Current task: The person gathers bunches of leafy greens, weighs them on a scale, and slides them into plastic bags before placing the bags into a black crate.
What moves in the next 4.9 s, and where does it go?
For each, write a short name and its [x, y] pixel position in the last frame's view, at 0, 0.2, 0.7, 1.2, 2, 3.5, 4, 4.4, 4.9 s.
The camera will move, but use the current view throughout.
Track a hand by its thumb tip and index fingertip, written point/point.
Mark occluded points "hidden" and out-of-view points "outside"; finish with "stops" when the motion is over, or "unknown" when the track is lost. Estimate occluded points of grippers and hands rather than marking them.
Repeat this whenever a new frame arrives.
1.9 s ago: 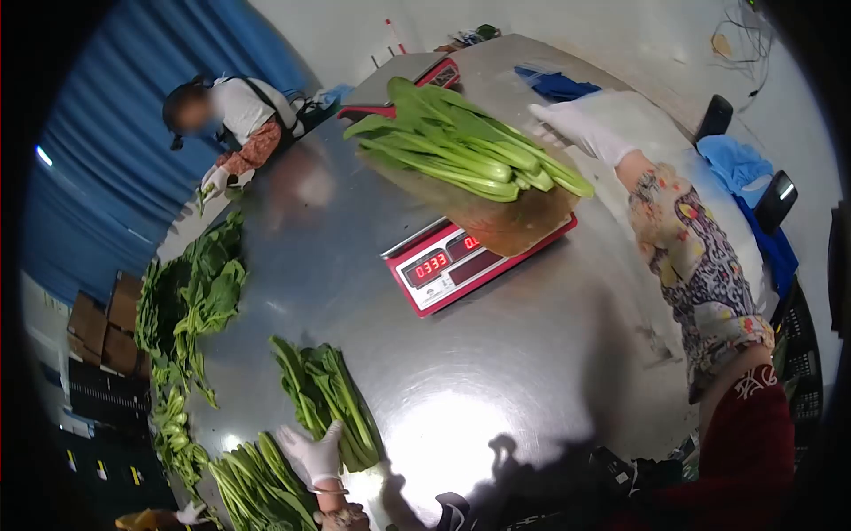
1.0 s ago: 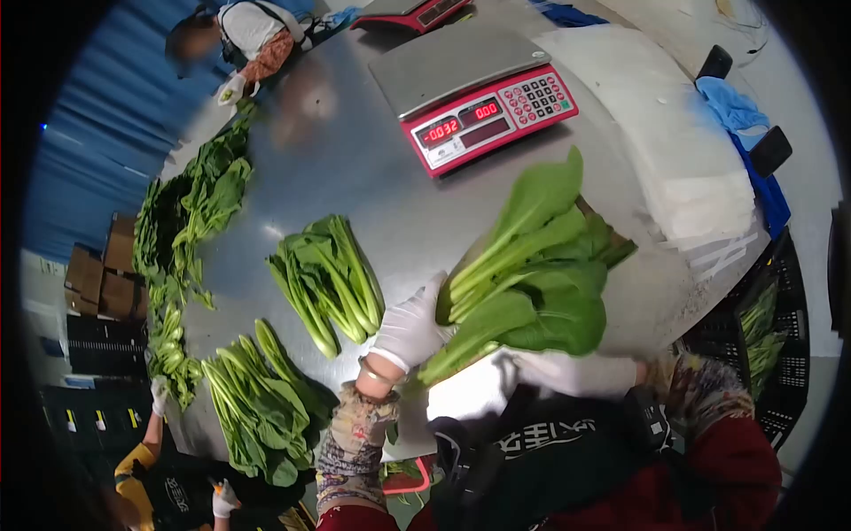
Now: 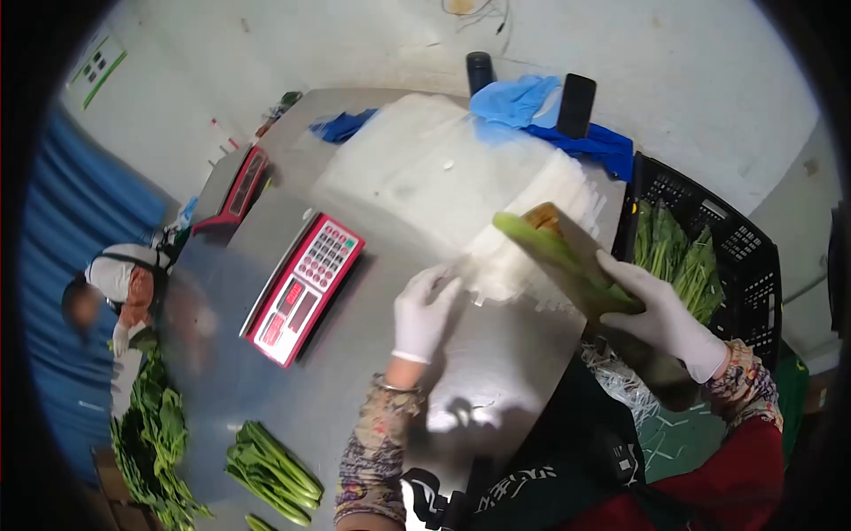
bunch of leafy greens: [585, 281] [640, 250] [643, 274] [599, 314] [457, 347] hidden [382, 430] [321, 343] [391, 368]
brown flexible plastic sheet: [605, 303] [654, 284] [652, 295] [597, 310] [474, 361] [210, 440] [207, 416] [237, 301] [256, 257]
clear plastic bag: hidden hidden [495, 195] [500, 238] [429, 346] [279, 511] [282, 444] [270, 407] [420, 400]
left hand: [460, 287]/[453, 270] [549, 248]/[546, 232] [537, 243]/[533, 243] [532, 267]/[526, 271] [513, 415]/[531, 416] [237, 500]/[233, 472] [241, 460]/[182, 388] [211, 361]/[233, 299] [425, 382]/[382, 350]
right hand: [609, 324]/[600, 256] [656, 293]/[658, 229] [663, 304]/[662, 252] [601, 325]/[585, 293] [437, 377]/[421, 315] [224, 487]/[237, 452] [194, 428]/[194, 353] [250, 77]/[262, 63] [313, 280]/[294, 269]

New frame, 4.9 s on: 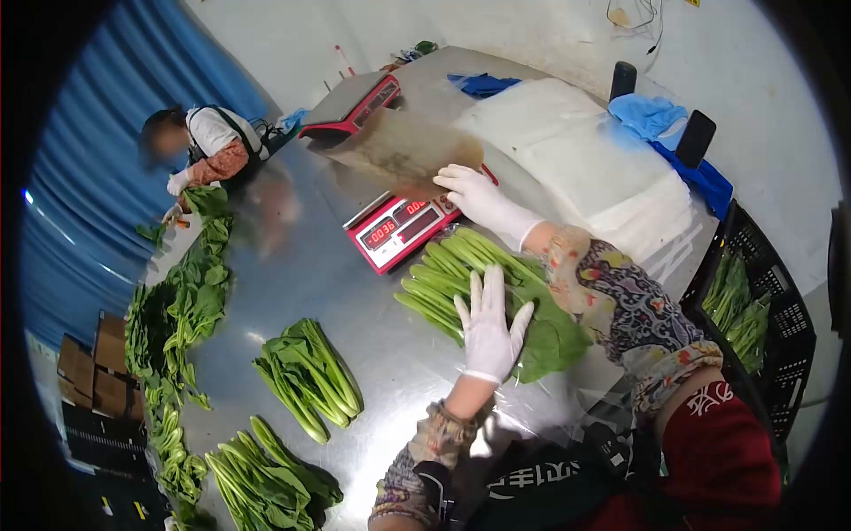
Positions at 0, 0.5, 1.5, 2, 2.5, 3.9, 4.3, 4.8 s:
bunch of leafy greens: [492, 303] [539, 326] [517, 335] [521, 341] [521, 350] [661, 229] [764, 331] [723, 311]
clear plastic bag: [525, 332] [562, 368] [536, 389] [534, 393] [521, 365] [651, 229] [764, 331] [723, 311]
left hand: [536, 316]/[507, 274] [533, 411]/[542, 425] [477, 478]/[490, 499] [483, 463]/[486, 450] [447, 445]/[455, 449] [407, 398]/[420, 377] [400, 408]/[398, 393] [333, 373]/[280, 390]
right hand: [453, 193]/[439, 177] [630, 316]/[625, 320] [700, 404]/[694, 394] [608, 371]/[595, 371] [600, 364]/[604, 385] [691, 256]/[679, 244] [778, 304]/[775, 298] [724, 281]/[714, 271]

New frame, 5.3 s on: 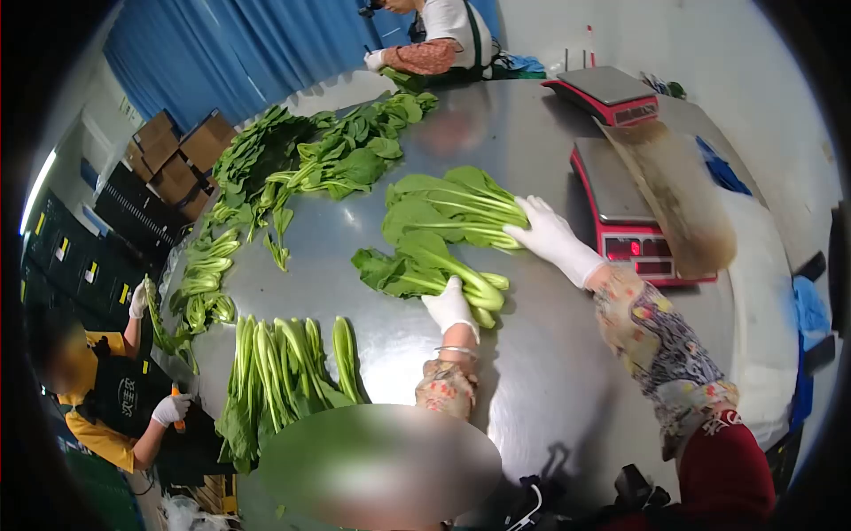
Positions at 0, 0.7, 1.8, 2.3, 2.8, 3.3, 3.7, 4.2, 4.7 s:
brown flexible plastic sheet: [672, 196] [672, 196] [672, 196] [672, 196] [656, 295] [631, 426] [693, 471] [768, 466] [772, 446]
bunch of leafy greens: [432, 276] [592, 146] [670, 181] [670, 181] [683, 265] [645, 438] [679, 476] [760, 471] [762, 434]
clear plastic bag: hidden hidden hidden hidden hidden hidden hidden [770, 305] [785, 320]
left hand: [454, 275]/[433, 275] [607, 187]/[609, 177] [631, 193]/[659, 177] [609, 178]/[589, 171] [644, 242]/[636, 224] [599, 437]/[615, 418] [700, 393]/[695, 386] [758, 342]/[759, 335] [773, 328]/[773, 325]
right hand: [510, 231]/[523, 201] [632, 210]/[639, 175] [722, 186]/[712, 190] [719, 182]/[709, 186] [695, 319]/[682, 315] [629, 446]/[614, 432] [660, 502]/[681, 449] [747, 492]/[778, 462] [766, 437]/[785, 406]

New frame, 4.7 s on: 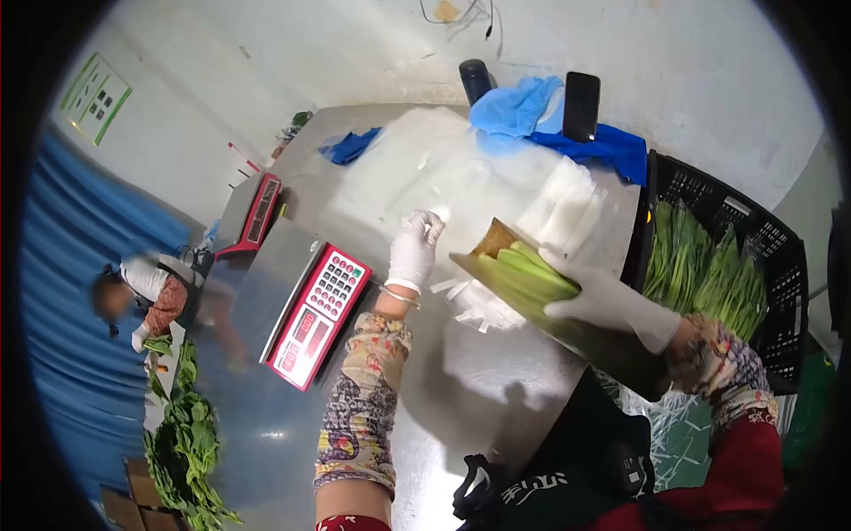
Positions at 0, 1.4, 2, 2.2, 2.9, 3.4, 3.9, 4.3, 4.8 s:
brown flexible plastic sheet: [565, 308] [360, 474] [255, 496] [163, 444] [284, 301] stops
bunch of leafy greens: [558, 292] [378, 460] [265, 474] [332, 468] [312, 472] [312, 472] [312, 472] [312, 472] [346, 492]
clear plastic bag: [445, 199] [381, 468] [229, 523] [230, 457] [325, 474] [345, 478] [358, 483] [348, 494] [349, 492]
white adhesive backing strip: hidden hidden [240, 480] [295, 479] [408, 459] [411, 452] [557, 440] hidden hidden
left hand: [440, 226]/[436, 226] outside/[428, 520] [272, 530]/[235, 502] [248, 499]/[231, 481] [386, 529]/[362, 508] [418, 509]/[439, 509] outside outside outside
right hand: [552, 304]/[544, 245] [404, 493]/[371, 465] outside/[201, 524] [123, 510]/[109, 469] [340, 313]/[311, 300] [431, 511]/[423, 506] [576, 450]/[563, 445] [398, 452]/[378, 461] [389, 464]/[410, 470]

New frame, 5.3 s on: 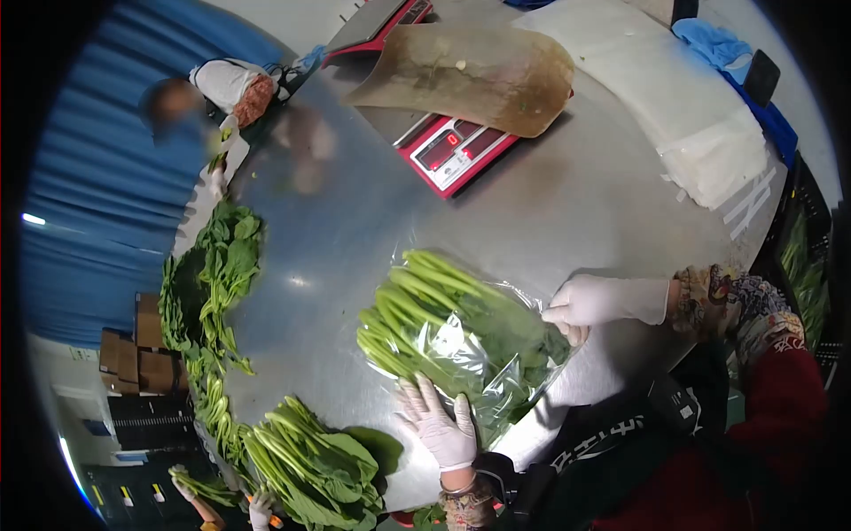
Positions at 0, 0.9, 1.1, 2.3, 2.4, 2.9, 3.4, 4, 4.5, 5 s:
bunch of leafy greens: [459, 339] [695, 300] [760, 279] hidden hidden hidden hidden hidden hidden hidden
clear plastic bag: [465, 342] [777, 317] hidden hidden hidden hidden hidden hidden hidden hidden
bunch of leafy greens: [335, 458] hidden hidden [355, 418] [363, 398] [376, 368] [375, 383] [500, 312] [509, 325] [430, 39]

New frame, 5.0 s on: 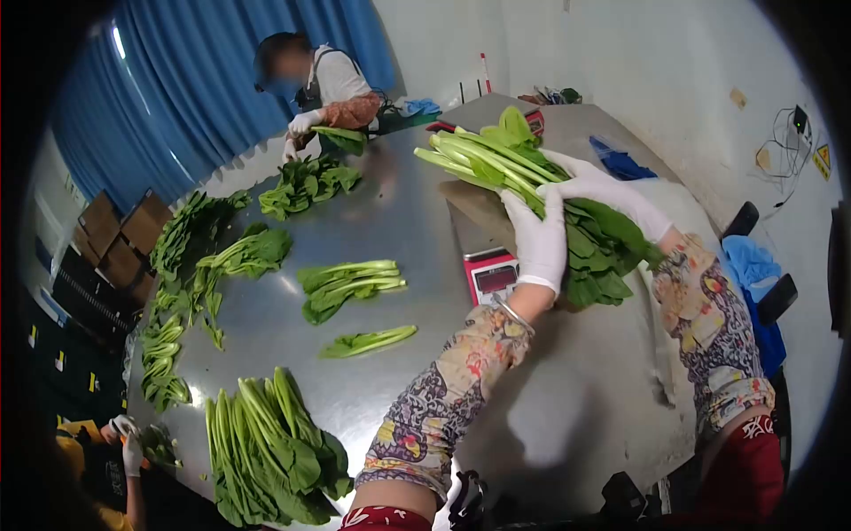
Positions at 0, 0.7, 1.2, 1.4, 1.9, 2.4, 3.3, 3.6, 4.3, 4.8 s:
brown flexible plastic sheet: [492, 206] [492, 206] [542, 308] [550, 418] [565, 444] [556, 450] [556, 439] [599, 453] [759, 436] [761, 405]
bunch of leafy greens: [552, 206] [537, 229] [551, 300] [564, 405] [568, 430] [567, 437] [567, 436] [575, 443] [732, 436] [730, 403]
single leafy green stalk: hidden hidden hidden hidden hidden [512, 401] [373, 316] stops
left hand: [551, 190]/[505, 186] [459, 207]/[470, 238] [491, 314]/[498, 335] [511, 436]/[517, 449] [499, 441]/[514, 459] [506, 393]/[480, 396] [480, 428]/[484, 447] [547, 416]/[546, 429] [685, 318]/[684, 314] [693, 312]/[688, 307]
right hand: [547, 194]/[534, 160] [560, 152]/[564, 168] [575, 268]/[564, 253] [592, 370]/[580, 348] [582, 439]/[594, 379] [581, 438]/[587, 391] [587, 399]/[598, 360] [546, 481]/[565, 422] [723, 474]/[746, 430] [726, 444]/[745, 402]

